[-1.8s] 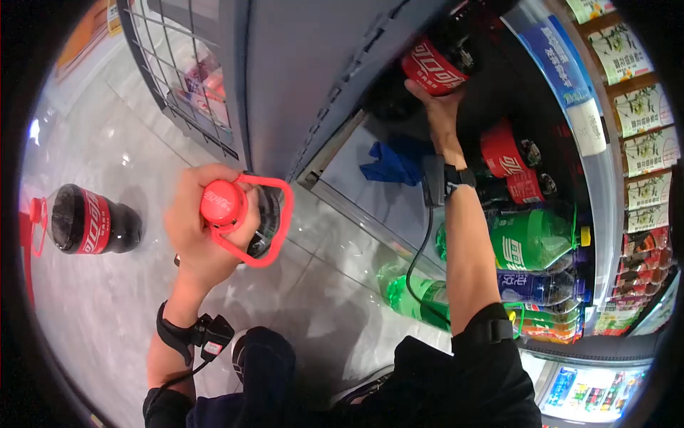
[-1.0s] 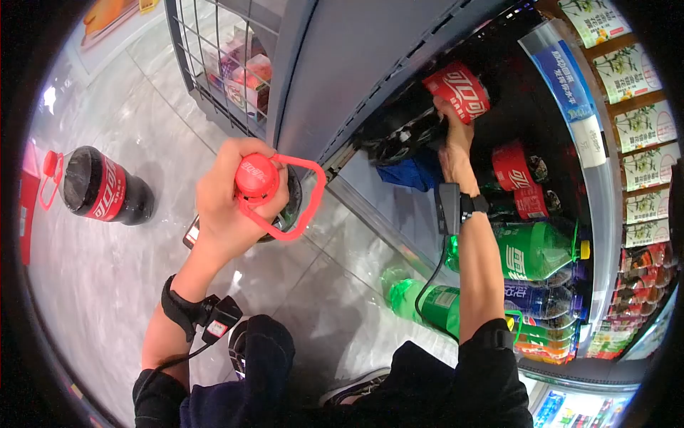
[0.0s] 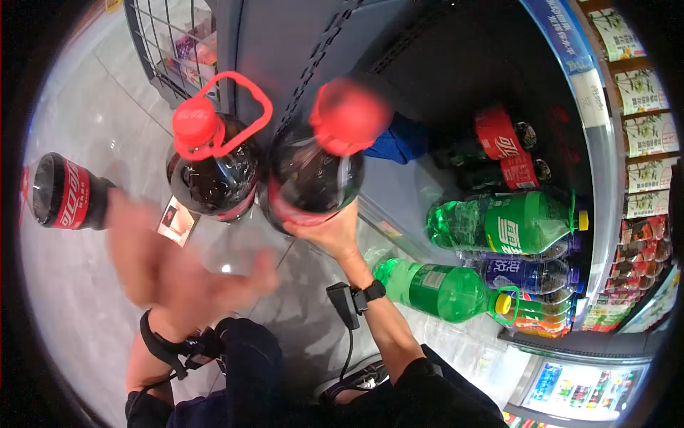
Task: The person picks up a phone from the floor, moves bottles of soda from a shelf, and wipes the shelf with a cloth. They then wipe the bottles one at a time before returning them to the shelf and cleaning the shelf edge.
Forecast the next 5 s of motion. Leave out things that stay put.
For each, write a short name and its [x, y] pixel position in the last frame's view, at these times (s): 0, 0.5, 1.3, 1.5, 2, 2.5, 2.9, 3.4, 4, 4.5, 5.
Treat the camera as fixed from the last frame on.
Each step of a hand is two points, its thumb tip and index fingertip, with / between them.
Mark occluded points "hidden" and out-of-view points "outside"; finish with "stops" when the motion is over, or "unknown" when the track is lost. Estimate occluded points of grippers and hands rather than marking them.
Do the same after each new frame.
large cola bottle with red handle: [315, 171] [312, 193] [296, 179] [291, 175] [298, 176] [289, 173] [278, 177] [273, 217] [261, 218] stops
blue cleaning cloth: [398, 139] [398, 139] [477, 72] [534, 63] [430, 60] [432, 74] [424, 82] [415, 92] [404, 104] [398, 98] [395, 100]
left hand: [255, 246]/[193, 197] [346, 217]/[367, 200] [345, 207]/[348, 202] [350, 204]/[352, 194] [364, 206]/[368, 192] [341, 215]/[353, 207] [336, 214]/[338, 206] [308, 266]/[321, 274] [306, 274]/[298, 271] [311, 272]/[306, 269] [311, 275]/[307, 269]
right hand: [286, 228]/[332, 165] [405, 158]/[394, 139] [491, 63]/[503, 56] [514, 44]/[523, 31] [419, 82]/[413, 65] [408, 73]/[405, 47] [384, 81]/[371, 74] [373, 88]/[368, 74] [396, 101]/[409, 99] [415, 87]/[425, 67] [414, 74]/[415, 66]

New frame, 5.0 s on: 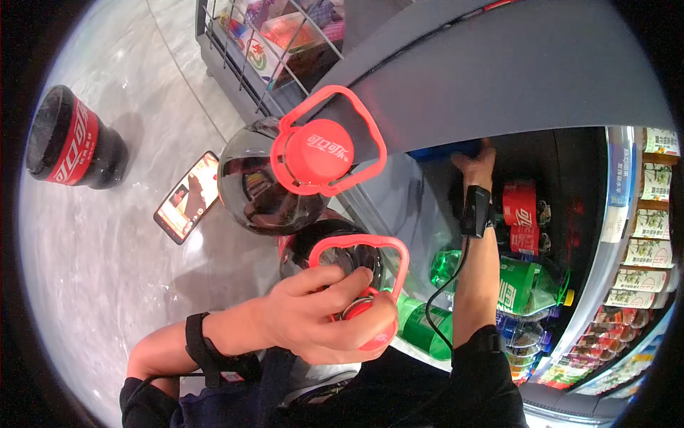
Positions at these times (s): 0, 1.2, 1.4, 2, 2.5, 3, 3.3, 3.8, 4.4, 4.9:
blue cleaning cloth: [447, 151] [411, 148] [377, 165] [399, 144] [440, 167] [405, 176] [403, 174] [409, 165] [403, 168] [445, 155]
left hand: [372, 322]/[383, 324] [374, 308]/[383, 317] [364, 307]/[386, 329] [350, 312]/[377, 338] [356, 311]/[377, 330] [363, 308]/[382, 322] [362, 310]/[384, 325] [359, 308]/[377, 324] [357, 307]/[378, 329] [365, 310]/[381, 324]
right hand: [467, 129]/[468, 119] [360, 165]/[362, 157] [335, 200]/[337, 187] [406, 125]/[407, 123] [486, 135]/[479, 134] [443, 184]/[432, 178] [412, 180]/[418, 158] [439, 147]/[447, 148] [402, 148]/[410, 137] [491, 124]/[488, 123]

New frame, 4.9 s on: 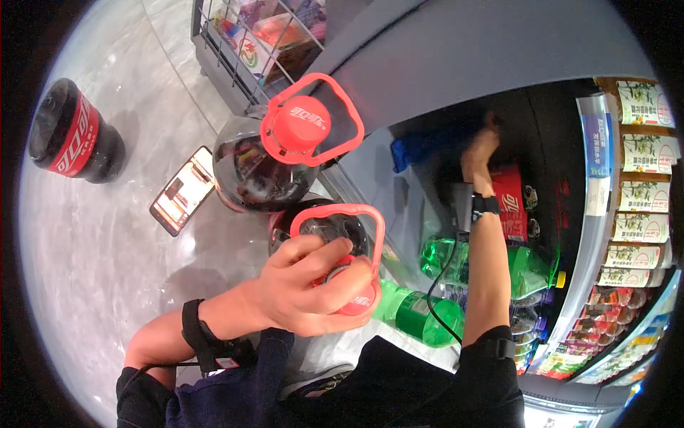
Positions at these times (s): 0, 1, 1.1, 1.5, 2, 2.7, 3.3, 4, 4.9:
large cola bottle with red handle: [318, 235] [320, 248] [322, 248] [320, 245] [326, 243] [316, 250] [317, 245] [312, 245] [293, 238]
blue cleaning cloth: [430, 144] [408, 159] [410, 160] [411, 159] [412, 158] [414, 157] [411, 154] [405, 151] [399, 143]
left hand: [351, 284]/[366, 294] [367, 301]/[364, 275] [365, 299]/[363, 274] [364, 296]/[363, 275] [359, 283]/[368, 283] [348, 303]/[349, 295] [354, 301]/[359, 286] [341, 297]/[352, 309] [317, 296]/[340, 311]
right hand: [473, 113]/[470, 113] [428, 113]/[431, 112] [434, 115]/[437, 114] [430, 113]/[433, 111] [429, 113]/[432, 111] [426, 133]/[429, 128] [409, 119]/[410, 112] [395, 129]/[390, 117] [412, 140]/[417, 119]

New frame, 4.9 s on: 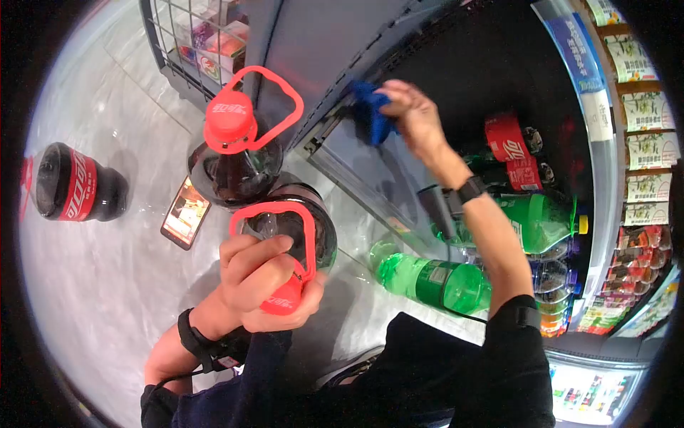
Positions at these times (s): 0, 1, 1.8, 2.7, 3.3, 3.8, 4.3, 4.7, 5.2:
large cola bottle with red handle: [291, 227] [284, 231] [242, 250] [261, 238] [255, 243] stops
blue cleaning cloth: [371, 110] [393, 170] [351, 175] [402, 361] [470, 327] [456, 283] [446, 277] [402, 235] [360, 225]
green Sprite bottle with yellow cap: [436, 282] [436, 282] [436, 282] [436, 282] [460, 287] [446, 287] [424, 303] [377, 337] [338, 340]
left hand: [300, 277]/[320, 288] [333, 291]/[322, 263] [292, 287]/[277, 266] [415, 331]/[446, 283] [496, 322]/[516, 309] [491, 301]/[502, 287] [464, 328]/[474, 319] [395, 389]/[406, 379] [335, 401]/[335, 400]
right hand: [386, 104]/[387, 82] [394, 199]/[387, 175] [340, 190]/[327, 174] [415, 367]/[399, 353] [476, 325]/[482, 321] [451, 284]/[463, 282] [447, 275]/[455, 275] [395, 237]/[409, 231] [379, 225]/[372, 199]

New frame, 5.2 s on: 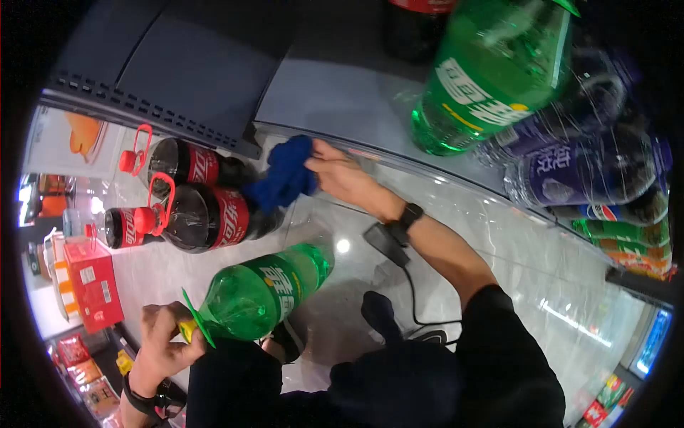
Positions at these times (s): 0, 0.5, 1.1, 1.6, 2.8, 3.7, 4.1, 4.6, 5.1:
blue cleaning cloth: [284, 173] [357, 147] [260, 134] [330, 144] [310, 135] [248, 96] [260, 131] [259, 132] [265, 75]
green Sprite bottle with yellow cap: [262, 292] [216, 295] [184, 309] [180, 323] stops
left hand: [200, 332]/[186, 325] [148, 321]/[143, 327] [126, 327]/[125, 334] [133, 343]/[129, 341] [304, 146]/[309, 143] stops
right hand: [306, 165]/[293, 143] [368, 179]/[352, 163] [284, 152]/[263, 134] [336, 167]/[320, 147] [309, 142]/[313, 93] [242, 76]/[251, 62] [277, 140]/[264, 135] [277, 137]/[253, 132] [253, 54]/[274, 43]

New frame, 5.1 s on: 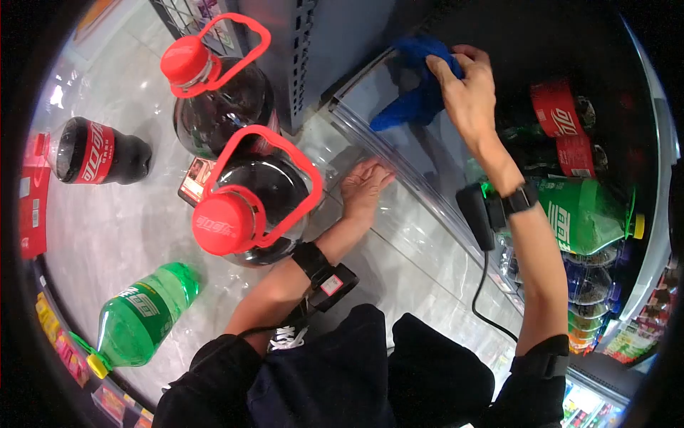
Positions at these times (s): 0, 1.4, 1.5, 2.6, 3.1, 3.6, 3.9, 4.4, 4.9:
blue cleaning cloth: [420, 83] [325, 138] [404, 111] [430, 307] [446, 303] [477, 302] [491, 225] [442, 184] [392, 129]
left hand: [381, 165]/[382, 159] [385, 168]/[381, 158] [387, 165]/[380, 161] [426, 190]/[421, 194] [427, 194]/[422, 196] [418, 197]/[419, 195] [413, 199]/[414, 195] [414, 202]/[415, 194] [416, 204]/[416, 194]
right hand: [435, 59]/[447, 61] [376, 129]/[330, 107] [452, 115]/[439, 80] [451, 310]/[435, 302] [464, 329]/[454, 302] [501, 308]/[487, 283] [476, 233]/[478, 225] [434, 209]/[442, 210] [386, 157]/[392, 149]

